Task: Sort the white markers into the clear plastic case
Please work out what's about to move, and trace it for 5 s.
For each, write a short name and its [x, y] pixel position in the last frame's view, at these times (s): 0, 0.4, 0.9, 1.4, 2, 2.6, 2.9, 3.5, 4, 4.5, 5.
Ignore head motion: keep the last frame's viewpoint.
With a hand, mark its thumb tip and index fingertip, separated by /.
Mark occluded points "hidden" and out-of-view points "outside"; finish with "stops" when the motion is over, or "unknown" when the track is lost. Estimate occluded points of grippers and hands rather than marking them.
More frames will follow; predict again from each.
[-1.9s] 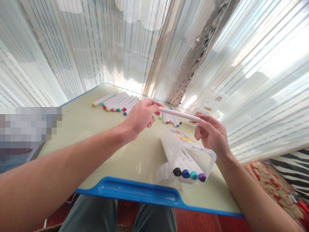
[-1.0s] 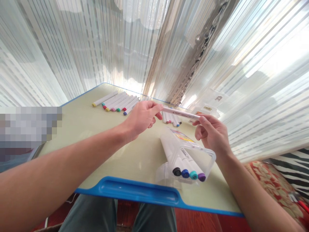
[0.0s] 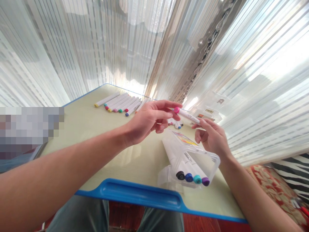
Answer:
white marker with pink caps: [187, 116] [188, 118] [182, 117] [185, 118] [182, 117] [177, 118] [169, 120] [167, 122] [170, 126] [171, 128] [172, 132]
left hand: [174, 118]/[183, 109] [178, 118]/[185, 114] [172, 113]/[175, 111] [169, 117]/[179, 112] [168, 113]/[168, 111] [155, 111]/[159, 109] [155, 112]/[159, 109] [156, 112]/[161, 109] [157, 112]/[162, 109] [159, 112]/[163, 110] [161, 113]/[165, 113]
right hand: [199, 120]/[196, 122] [199, 121]/[195, 121] [198, 122]/[195, 122] [199, 122]/[196, 122] [199, 122]/[196, 121] [200, 125]/[199, 119] [199, 125]/[196, 120] [197, 126]/[193, 122] [196, 125]/[192, 123] [194, 125]/[190, 127] [192, 127]/[188, 131]

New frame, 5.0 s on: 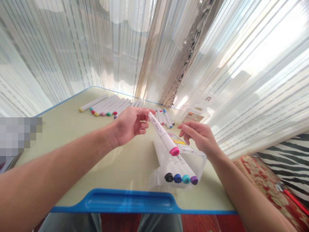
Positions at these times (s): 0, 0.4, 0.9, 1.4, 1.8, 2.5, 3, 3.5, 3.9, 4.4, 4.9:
white marker with pink caps: [162, 133] [147, 161] [147, 161] [147, 161] [146, 163] [147, 135] [170, 107] [170, 119] stops
left hand: [150, 114]/[154, 114] [153, 116]/[155, 118] [152, 114]/[153, 117] [153, 136]/[153, 134] [152, 144]/[150, 135] [150, 117]/[151, 114] [152, 103]/[147, 106] [163, 114]/[159, 115] [158, 111]/[159, 114] [157, 118]/[158, 114] [158, 117]/[158, 115]
right hand: [182, 126]/[179, 130] [179, 128]/[176, 133] [178, 128]/[176, 133] [178, 128]/[176, 134] [177, 128]/[175, 134] [175, 130]/[171, 133] [183, 124]/[178, 128] [191, 120]/[184, 121] [188, 122]/[187, 120] stops

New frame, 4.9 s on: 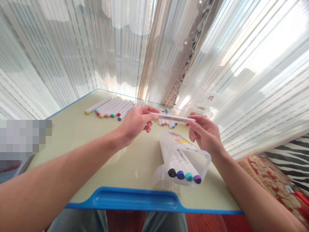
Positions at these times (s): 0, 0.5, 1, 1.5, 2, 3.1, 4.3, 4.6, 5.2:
white marker with pink caps: [173, 118] [174, 119] [183, 115] [182, 115] [187, 111] [220, 191] [168, 150] [167, 148] [167, 143]
clear plastic marker case: [182, 159] [182, 159] [182, 159] [182, 159] [174, 152] [174, 153] [173, 153] [173, 152] [171, 151]
left hand: [160, 118]/[160, 115] [161, 116]/[159, 119] [192, 148]/[189, 132] [192, 159]/[189, 149] [180, 148]/[181, 135] [168, 124]/[170, 127] [166, 125]/[170, 131] [166, 125]/[168, 130] [165, 124]/[167, 130]
right hand: [190, 122]/[188, 118] [189, 124]/[188, 117] [196, 118]/[195, 121] [194, 117]/[194, 120] [207, 112]/[204, 117] [252, 224]/outside [173, 167]/[171, 153] [171, 161]/[169, 146] [177, 163]/[169, 156]

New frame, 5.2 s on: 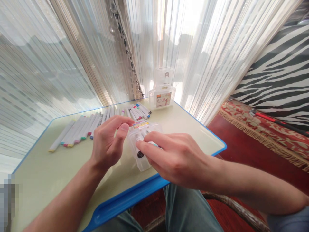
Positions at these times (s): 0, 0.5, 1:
left hand: [126, 124]/[134, 127] [123, 123]/[131, 125] [115, 123]/[108, 138]
right hand: [148, 151]/[141, 149] [150, 73]/[144, 80] [149, 107]/[155, 115]

